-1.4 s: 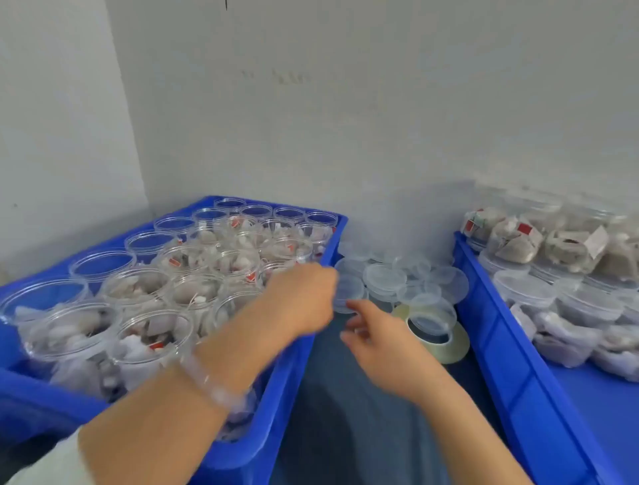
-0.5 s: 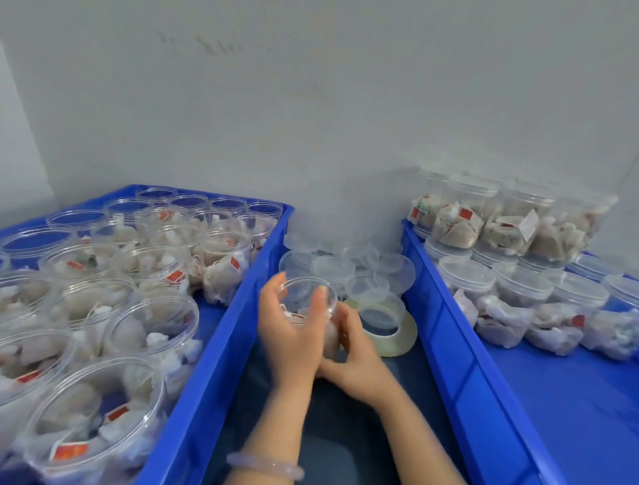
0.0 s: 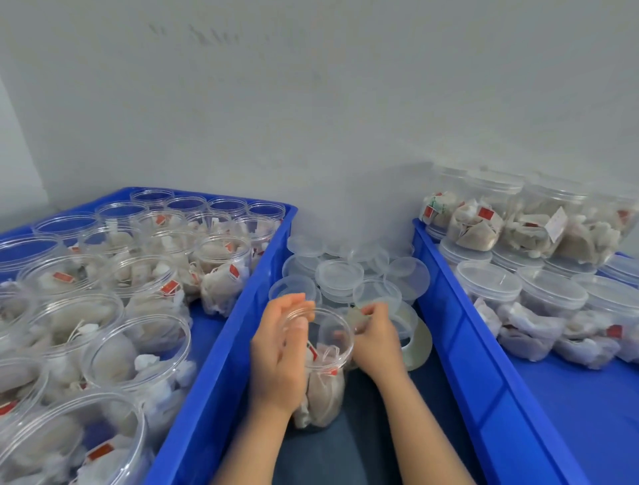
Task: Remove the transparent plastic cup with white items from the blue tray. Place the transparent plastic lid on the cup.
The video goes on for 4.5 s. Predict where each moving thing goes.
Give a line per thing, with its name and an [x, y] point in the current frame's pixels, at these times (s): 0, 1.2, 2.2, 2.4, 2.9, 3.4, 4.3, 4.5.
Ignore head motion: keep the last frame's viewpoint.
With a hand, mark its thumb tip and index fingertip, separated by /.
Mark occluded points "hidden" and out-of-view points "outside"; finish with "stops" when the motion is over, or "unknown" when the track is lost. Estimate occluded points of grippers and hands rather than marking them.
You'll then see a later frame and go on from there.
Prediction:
clear plastic cup with tea bags: [318, 372] [344, 347] [341, 343] [342, 346] [336, 338] [332, 334] [321, 320] [321, 320]
transparent plastic lid: [377, 298] [342, 302] [338, 303] [339, 307] [336, 300] [331, 297] [326, 290] [326, 290]
left hand: [300, 316]/[308, 299] [302, 302]/[338, 304] [303, 287]/[342, 294] [305, 295]/[343, 297] [299, 286]/[338, 297] [289, 293]/[329, 304] [397, 337]/[386, 294] [408, 354]/[384, 296]
right hand: [335, 330]/[355, 315] [317, 322]/[308, 293] [314, 337]/[316, 280] [322, 341]/[312, 289] [303, 326]/[320, 274] [294, 317]/[325, 261] [404, 310]/[400, 347] [382, 346]/[390, 369]

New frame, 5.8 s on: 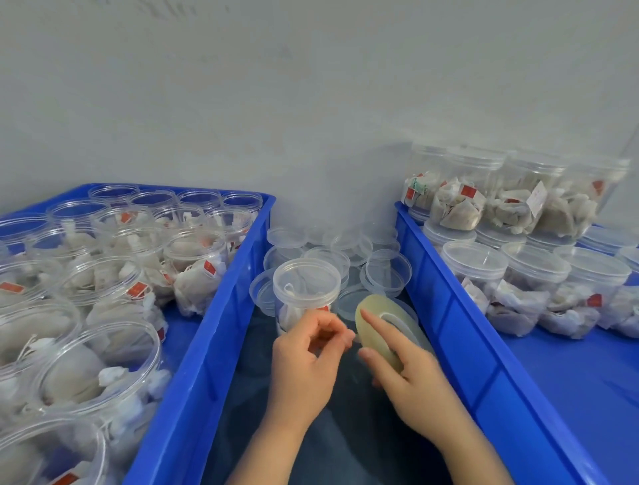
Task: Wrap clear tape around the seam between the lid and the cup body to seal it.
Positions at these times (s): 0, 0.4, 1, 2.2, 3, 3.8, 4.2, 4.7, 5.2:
clear plastic cup with tea bags: [303, 312] [310, 315] [316, 310] [321, 333] [326, 337] [310, 335] [324, 343] [313, 335] [308, 345]
transparent plastic lid: [307, 280] [308, 280] [315, 276] [321, 277] [321, 282] [309, 282] [319, 288] [315, 288] [315, 298]
roll of clear yellowish tape: [393, 337] [388, 286] [383, 290] [391, 310] [397, 307] [381, 309] [388, 312] [387, 316] [378, 314]
left hand: [349, 333]/[352, 332] [350, 290]/[304, 256] [346, 306]/[304, 268] [328, 290]/[315, 259] [336, 294]/[321, 254] [335, 298]/[304, 245] [335, 315]/[332, 266] [345, 316]/[318, 240] [364, 333]/[330, 255]
right hand: [356, 349]/[354, 311] [342, 297]/[344, 305] [336, 296]/[340, 303] [353, 294]/[339, 264] [360, 301]/[346, 262] [342, 307]/[336, 264] [349, 308]/[343, 257] [347, 317]/[342, 272] [336, 323]/[337, 276]

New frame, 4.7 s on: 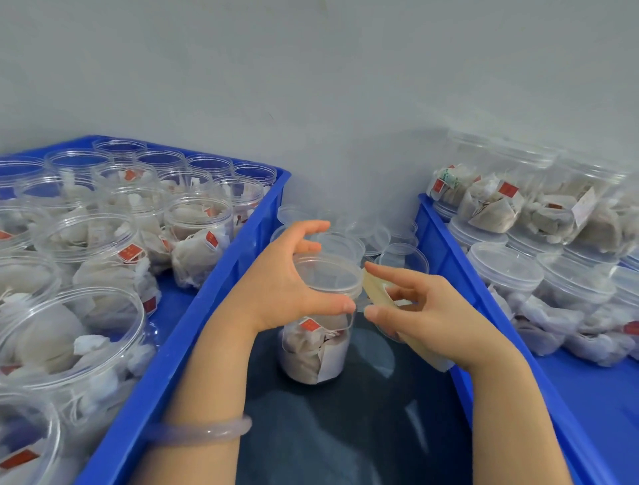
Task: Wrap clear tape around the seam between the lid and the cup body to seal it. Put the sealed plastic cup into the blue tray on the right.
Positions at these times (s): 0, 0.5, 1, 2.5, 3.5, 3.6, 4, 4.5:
clear plastic cup with tea bags: [318, 328] [312, 338] [309, 334] [311, 308] [308, 302] [308, 302] [317, 317] [312, 317]
transparent plastic lid: [326, 275] [323, 286] [318, 281] [307, 259] [307, 264] [308, 263] [320, 277] [320, 278]
roll of clear yellowish tape: [406, 318] [399, 315] [406, 320] [393, 334] stops
left hand: [356, 311]/[336, 222] [376, 334]/[346, 241] [340, 321]/[353, 277] [324, 212]/[307, 205] [259, 255]/[293, 251] [258, 255]/[292, 251] [264, 254]/[309, 259] [299, 214]/[324, 232]
right hand: [359, 312]/[358, 261] [345, 318]/[350, 265] [338, 322]/[355, 248] [314, 350]/[333, 294] [342, 296]/[343, 299] [338, 294]/[342, 296] [343, 279]/[345, 275] [365, 241]/[325, 247]

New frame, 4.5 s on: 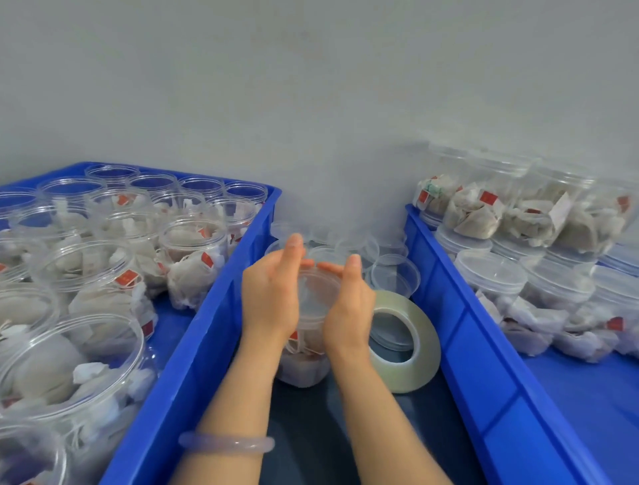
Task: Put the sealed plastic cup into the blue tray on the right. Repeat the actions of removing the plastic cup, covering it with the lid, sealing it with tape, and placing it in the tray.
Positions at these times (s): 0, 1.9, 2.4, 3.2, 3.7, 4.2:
clear plastic cup with tea bags: [308, 332] [527, 346] stops
transparent plastic lid: [313, 293] [532, 318] stops
clear plastic cup with tea bags: [194, 264] [194, 264] [233, 278] [299, 303] [305, 306] [312, 313]
transparent plastic lid: [327, 259] hidden hidden hidden [349, 253] [309, 275]
right hand: [355, 254]/[317, 263] [224, 231]/[229, 260] unknown

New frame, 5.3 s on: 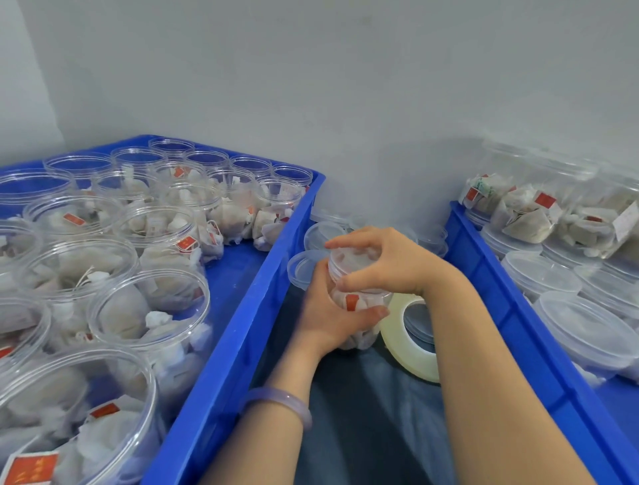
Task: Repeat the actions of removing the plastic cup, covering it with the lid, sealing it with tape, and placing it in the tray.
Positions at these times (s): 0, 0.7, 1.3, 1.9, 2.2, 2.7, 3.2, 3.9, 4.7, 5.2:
roll of clear yellowish tape: [427, 337] [427, 337] [427, 337] [427, 337] [430, 328] [430, 329] [433, 331] [431, 315] [429, 297] [428, 294]
clear plastic cup with tea bags: [357, 302] [360, 301] [358, 298] [355, 290] [354, 282] [362, 275] [362, 275] [368, 275] [362, 278] [362, 281]
transparent plastic lid: [359, 266] [364, 256] [360, 255] [362, 256] [357, 254] [367, 249] [367, 249] [372, 247] [366, 249] [368, 250]
left hand: [383, 310]/[349, 261] [388, 311]/[352, 261] [385, 298]/[359, 272] [388, 294]/[364, 266] [390, 299]/[305, 248] [389, 325]/[387, 305] [373, 315]/[380, 326] [383, 269]/[383, 272] [392, 293]/[380, 256] [391, 283]/[379, 257]
right hand: [334, 286]/[316, 246] [332, 256]/[336, 218] [319, 257]/[339, 230] [325, 266]/[365, 224] [383, 367]/[397, 333] [385, 337]/[396, 315] [392, 329]/[405, 300] [396, 278]/[399, 285] [384, 277]/[386, 286] [384, 272]/[393, 282]

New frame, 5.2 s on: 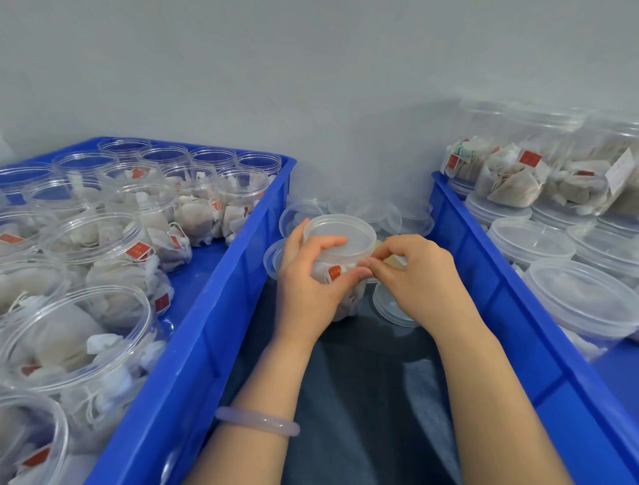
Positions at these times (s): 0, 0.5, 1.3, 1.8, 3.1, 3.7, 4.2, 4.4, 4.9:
roll of clear yellowish tape: [405, 278] [404, 275] [420, 275] [453, 304] [438, 304] [443, 302] [422, 303] [412, 314] [406, 297]
clear plastic cup with tea bags: [337, 270] [334, 276] [339, 295] [350, 311] [344, 293] [341, 315] [331, 309] [322, 316] [325, 313]
transparent plastic lid: [339, 236] [334, 239] [340, 242] [352, 246] [351, 240] [347, 253] [337, 261] [331, 270] [332, 266]
left hand: [367, 269]/[350, 242] [347, 267]/[331, 237] [377, 263]/[333, 209] [363, 263]/[351, 224] [393, 279]/[336, 192] [364, 276]/[342, 219] [387, 313]/[335, 213] [360, 310]/[335, 232] [352, 318]/[367, 246]
right hand: [359, 258]/[370, 267] [367, 267]/[376, 242] [358, 254]/[377, 240] [386, 279]/[370, 224] [363, 266]/[375, 232] [378, 270]/[377, 236] [357, 294]/[358, 242] [356, 315]/[356, 234] [362, 304]/[368, 256]

